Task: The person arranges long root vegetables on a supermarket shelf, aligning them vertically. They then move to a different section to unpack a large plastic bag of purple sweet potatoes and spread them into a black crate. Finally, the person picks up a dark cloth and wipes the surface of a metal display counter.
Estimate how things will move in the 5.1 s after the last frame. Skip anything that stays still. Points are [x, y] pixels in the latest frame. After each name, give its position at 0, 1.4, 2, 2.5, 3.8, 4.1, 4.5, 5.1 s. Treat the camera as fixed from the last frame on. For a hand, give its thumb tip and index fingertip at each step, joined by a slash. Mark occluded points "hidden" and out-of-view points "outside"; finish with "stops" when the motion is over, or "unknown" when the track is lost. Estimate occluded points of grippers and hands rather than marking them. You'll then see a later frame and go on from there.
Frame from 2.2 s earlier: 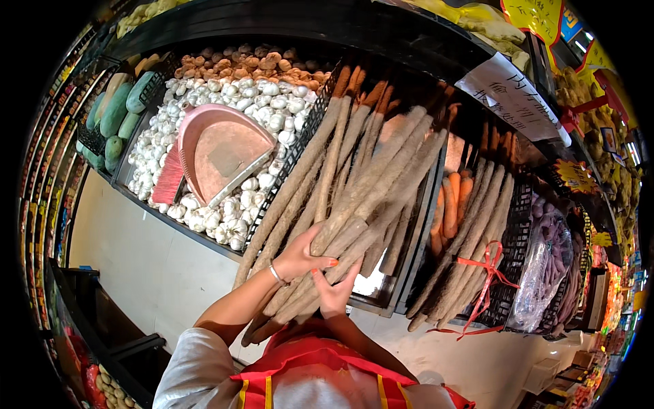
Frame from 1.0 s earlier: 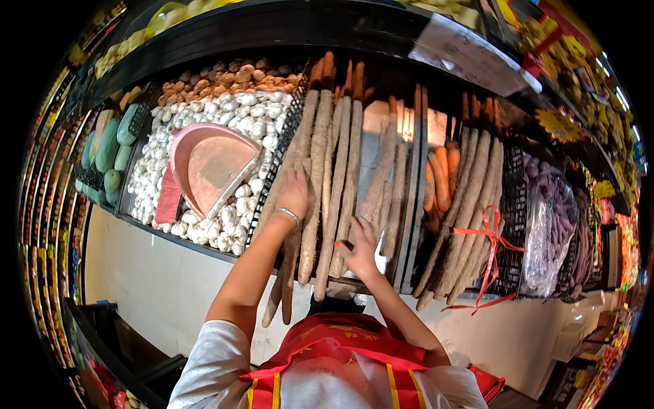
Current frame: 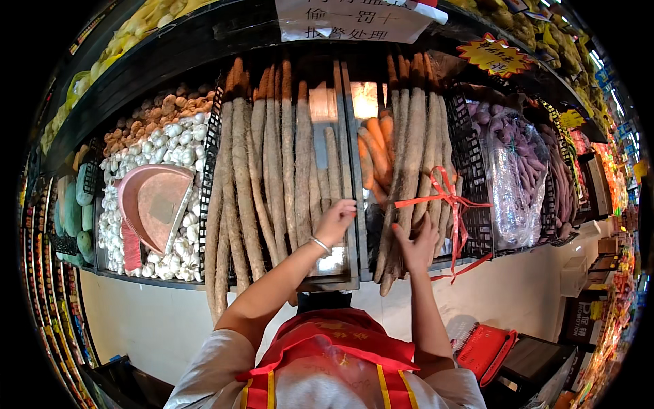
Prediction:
bundle of long brown yams: [411, 179] [383, 177] [350, 200] [330, 207] [252, 200] [264, 202] [262, 206] [264, 199]
small bunch of long brown yams: [435, 174] [435, 174] [435, 174] [435, 174] [435, 174] [435, 174] [435, 174] [415, 172]
left hand: [352, 214]/[354, 203] [374, 196]/[373, 190] [336, 257]/[327, 220] [315, 264]/[303, 226] [256, 244]/[230, 224] [254, 223]/[225, 198] [231, 223]/[215, 204] [264, 207]/[252, 184]
right hand: [398, 229]/[428, 215] [400, 173]/[395, 172] [351, 211]/[360, 197] [369, 182]/[346, 179] [263, 168]/[283, 154] [282, 177]/[302, 158] [280, 198]/[296, 180] [420, 222]/[435, 210]

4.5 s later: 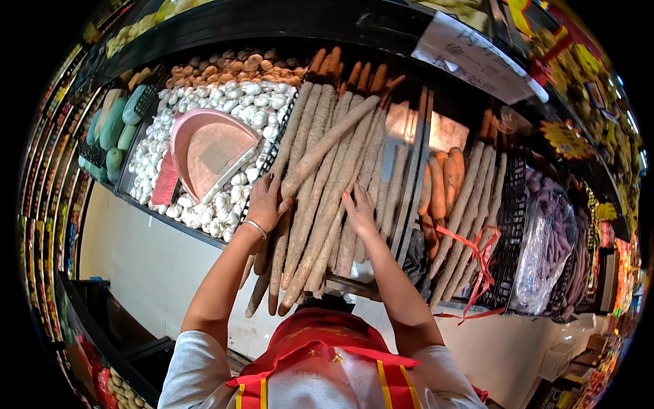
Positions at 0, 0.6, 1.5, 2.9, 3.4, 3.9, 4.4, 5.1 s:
bundle of long brown yams: [322, 194] [327, 189] [324, 177] hidden hidden hidden hidden hidden
small bunch of long brown yams: [465, 217] [463, 214] [456, 214] [309, 181] [305, 160] [315, 177] stops
single thin yam: [495, 210] [495, 210] [495, 210] [495, 210] [488, 218] [452, 214] [369, 191] [369, 189]
red plastic ribbon: [478, 253] [478, 253] [478, 253] [478, 253] [478, 253] [402, 241] [361, 265] [360, 276]
left hand: [287, 199]/[278, 175] [323, 196]/[321, 171] [435, 215]/[431, 219] [303, 214]/[289, 199] [288, 204]/[268, 174] [324, 212]/[296, 186] [341, 220]/[357, 199] [342, 262]/[345, 257]
right hand: [342, 193]/[359, 183] [453, 260]/[468, 255] [429, 251]/[446, 234] [354, 134]/[365, 133] [467, 259]/[479, 260] [424, 240]/[424, 244] [340, 251]/[344, 250] [476, 259]/[487, 256]

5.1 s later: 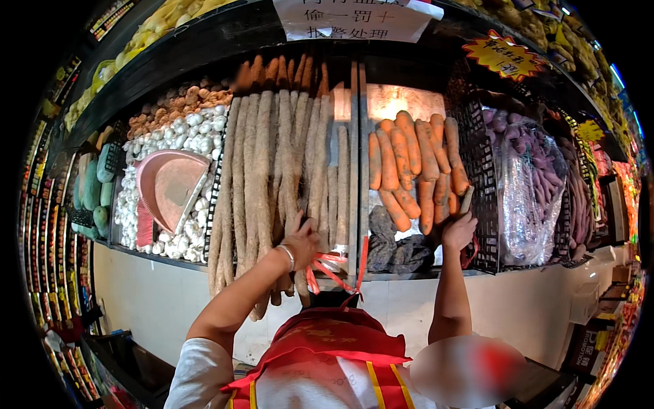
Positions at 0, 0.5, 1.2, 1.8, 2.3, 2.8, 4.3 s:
short yam piece: [465, 204] [383, 192] hidden hidden hidden hidden hidden
red plastic ribbon: [329, 266] [322, 249] [239, 240] [324, 233] [335, 223] [315, 243] [442, 370]
thin red ribbon: [471, 251] [471, 251] [471, 251] [457, 231] [391, 283] [309, 266] outside
left hand: [311, 257]/[313, 251] [307, 239]/[306, 238] [238, 202]/[237, 204] [332, 238]/[340, 236] [340, 235]/[340, 221] [320, 255]/[317, 244] [443, 378]/[457, 365]
right hand: [458, 220]/[469, 214] [378, 204]/[379, 199] [319, 275]/[326, 272] [438, 226]/[454, 221] [337, 251]/[337, 232] [332, 268]/[342, 223] [429, 371]/[427, 371]

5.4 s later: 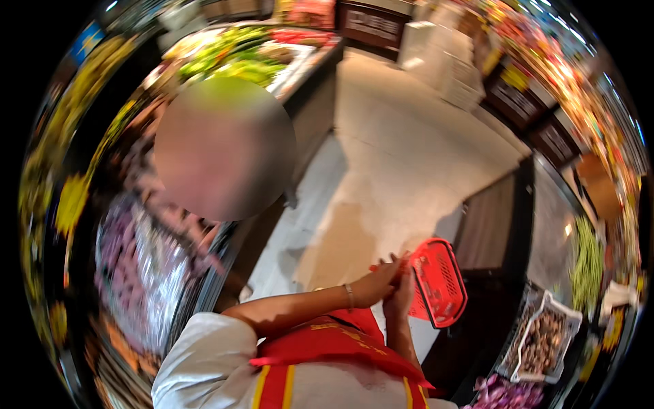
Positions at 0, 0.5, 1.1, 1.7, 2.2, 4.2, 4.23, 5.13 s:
red plastic ribbon: [393, 271] [456, 180] [499, 123] [530, 119] [543, 134] hidden hidden hidden
left hand: [392, 285]/[406, 259] [453, 180]/[459, 172] [498, 124]/[501, 119] [529, 119]/[535, 115] [540, 129]/[547, 130] [521, 133]/[517, 134] [519, 135]/[516, 136] [440, 192]/[431, 196]
right hand: [408, 271]/[403, 257] [458, 180]/[453, 176] [503, 123]/[500, 122] [528, 119]/[528, 120] [542, 136]/[541, 136] [456, 104]/[455, 106] [455, 106]/[454, 107] [390, 151]/[384, 152]

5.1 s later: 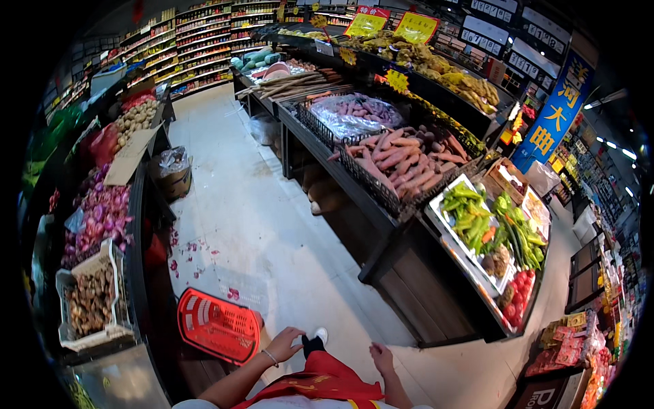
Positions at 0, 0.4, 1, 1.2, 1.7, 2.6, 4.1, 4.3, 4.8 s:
long reddish sweet potato: [376, 174] [373, 165] [394, 140] [425, 136] [412, 122] hidden hidden hidden hidden
left hand: [303, 346]/[304, 334] [273, 279]/[273, 270] [314, 185]/[317, 187] [342, 169]/[345, 177] [353, 165]/[354, 173] [289, 127]/[293, 130] [334, 98]/[341, 100] [351, 99]/[356, 99] [357, 99]/[361, 95]
right hand: [372, 347]/[373, 343] [385, 186]/[391, 178] [398, 170]/[409, 165] [429, 156]/[440, 158] [410, 149]/[416, 142] [328, 130]/[336, 125] [359, 106]/[361, 101] [362, 107]/[363, 101] [386, 106]/[393, 103]

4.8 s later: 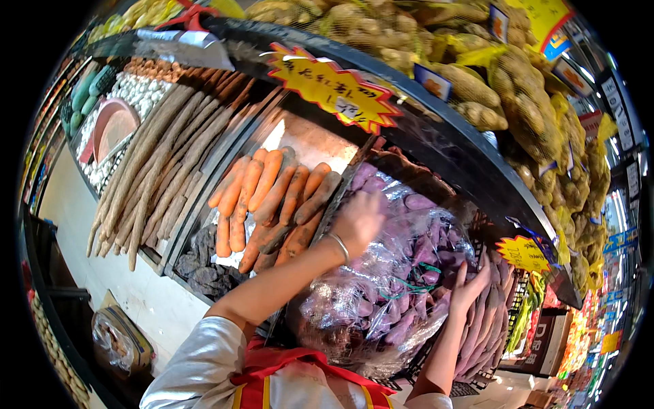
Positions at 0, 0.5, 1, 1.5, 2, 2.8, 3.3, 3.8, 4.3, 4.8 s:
clear plastic bag of purple sweet potatoes: [386, 281] [376, 280] [386, 293] [378, 285] [375, 284] [399, 292] [383, 283] [389, 281] [387, 280] [384, 279]
left hand: [380, 223]/[382, 197] [325, 331]/[338, 322] [237, 309]/[239, 301] [254, 309]/[258, 301] [291, 292]/[298, 281] [353, 253]/[352, 259] [337, 269]/[330, 257] [349, 264]/[334, 251] [311, 237]/[317, 229] [318, 245]/[322, 239]
right hand: [466, 261]/[480, 252] [367, 191]/[374, 165] [370, 188]/[371, 163] [378, 194]/[370, 173] [444, 248]/[461, 229] [441, 276]/[457, 258] [441, 309]/[451, 310] [460, 308]/[457, 302] [455, 334]/[458, 319] [450, 309]/[465, 298]

